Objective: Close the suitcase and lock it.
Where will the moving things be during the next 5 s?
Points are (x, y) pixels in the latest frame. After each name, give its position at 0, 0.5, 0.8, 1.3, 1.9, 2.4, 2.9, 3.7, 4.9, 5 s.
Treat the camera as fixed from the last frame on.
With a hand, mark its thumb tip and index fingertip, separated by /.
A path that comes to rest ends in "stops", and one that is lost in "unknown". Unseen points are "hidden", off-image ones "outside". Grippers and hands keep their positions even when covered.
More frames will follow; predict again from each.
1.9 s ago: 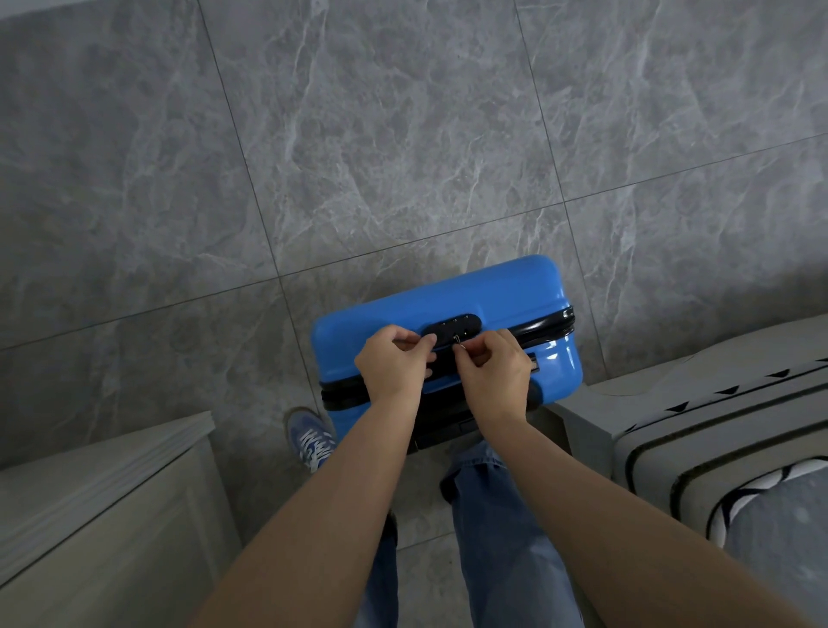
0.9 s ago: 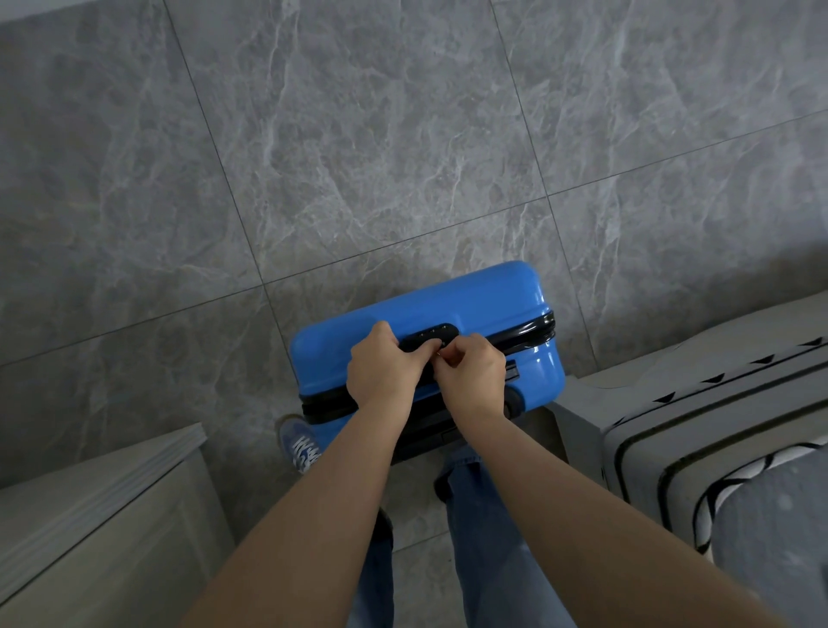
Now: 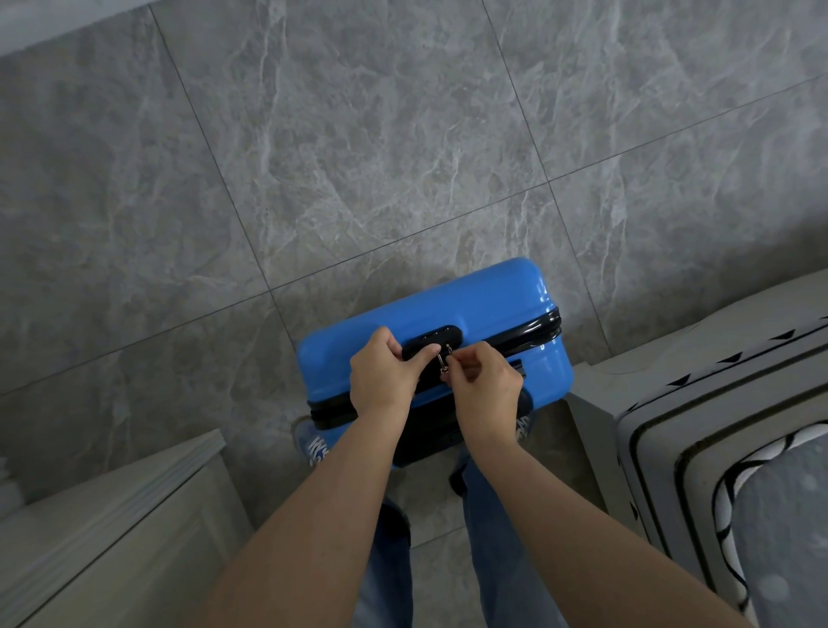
left hand: (441, 345)/(401, 358) (444, 345)/(403, 360) (444, 346)/(403, 362) (433, 348)/(400, 373) (437, 348)/(402, 372) (438, 352)/(403, 376) (416, 348)/(402, 373) (407, 350)/(401, 363) (434, 347)/(399, 358) (435, 348)/(399, 358)
right hand: (453, 358)/(455, 359) (451, 356)/(451, 359) (452, 353)/(451, 360) (450, 356)/(450, 359) (449, 357)/(450, 358) (437, 377)/(446, 373) (441, 372)/(442, 369) (442, 369)/(441, 369) (443, 364)/(440, 370) (441, 363)/(438, 367)

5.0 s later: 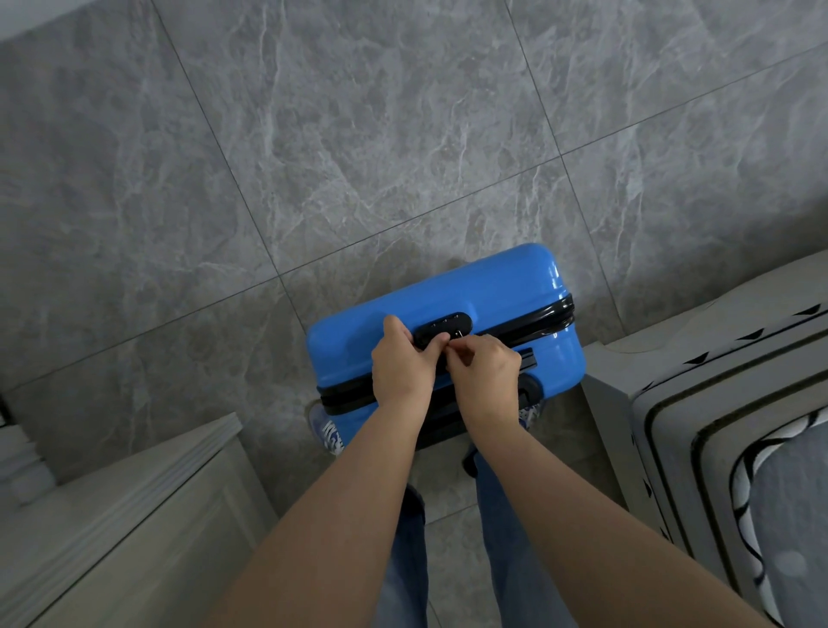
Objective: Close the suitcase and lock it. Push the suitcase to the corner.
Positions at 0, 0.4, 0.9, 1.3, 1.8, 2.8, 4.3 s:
blue hard-shell suitcase: (446, 346) (446, 347) (445, 347) (446, 349) (446, 352) (450, 361) outside
left hand: (446, 330)/(411, 341) (446, 332)/(413, 341) (447, 330)/(412, 343) (423, 323)/(411, 342) (415, 331)/(413, 346) (437, 374)/(439, 375) outside
right hand: (453, 345)/(450, 349) (463, 342)/(470, 338) (456, 341)/(461, 340) (459, 348)/(467, 345) (455, 350)/(458, 355) (529, 351)/(532, 318) (416, 566)/(361, 542)

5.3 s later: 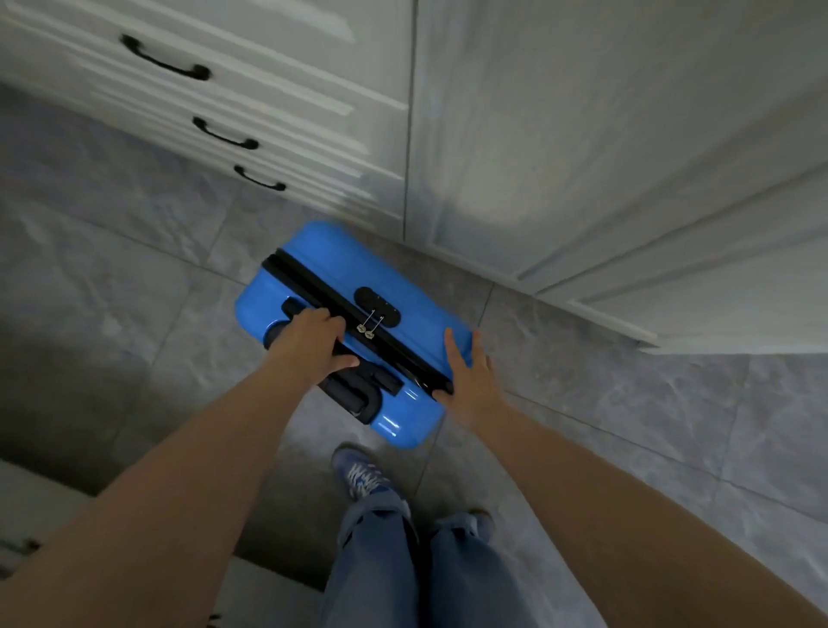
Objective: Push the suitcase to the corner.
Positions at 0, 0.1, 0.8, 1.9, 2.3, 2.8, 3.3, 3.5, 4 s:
blue hard-shell suitcase: (354, 331) (318, 326) (114, 298) outside outside outside outside outside outside
left hand: (360, 357)/(339, 337) (325, 351)/(303, 328) (157, 304)/(72, 318) outside outside outside outside outside outside
right hand: (433, 389)/(451, 328) (403, 371)/(420, 311) (215, 304)/(211, 243) (23, 192)/outside outside outside outside outside outside

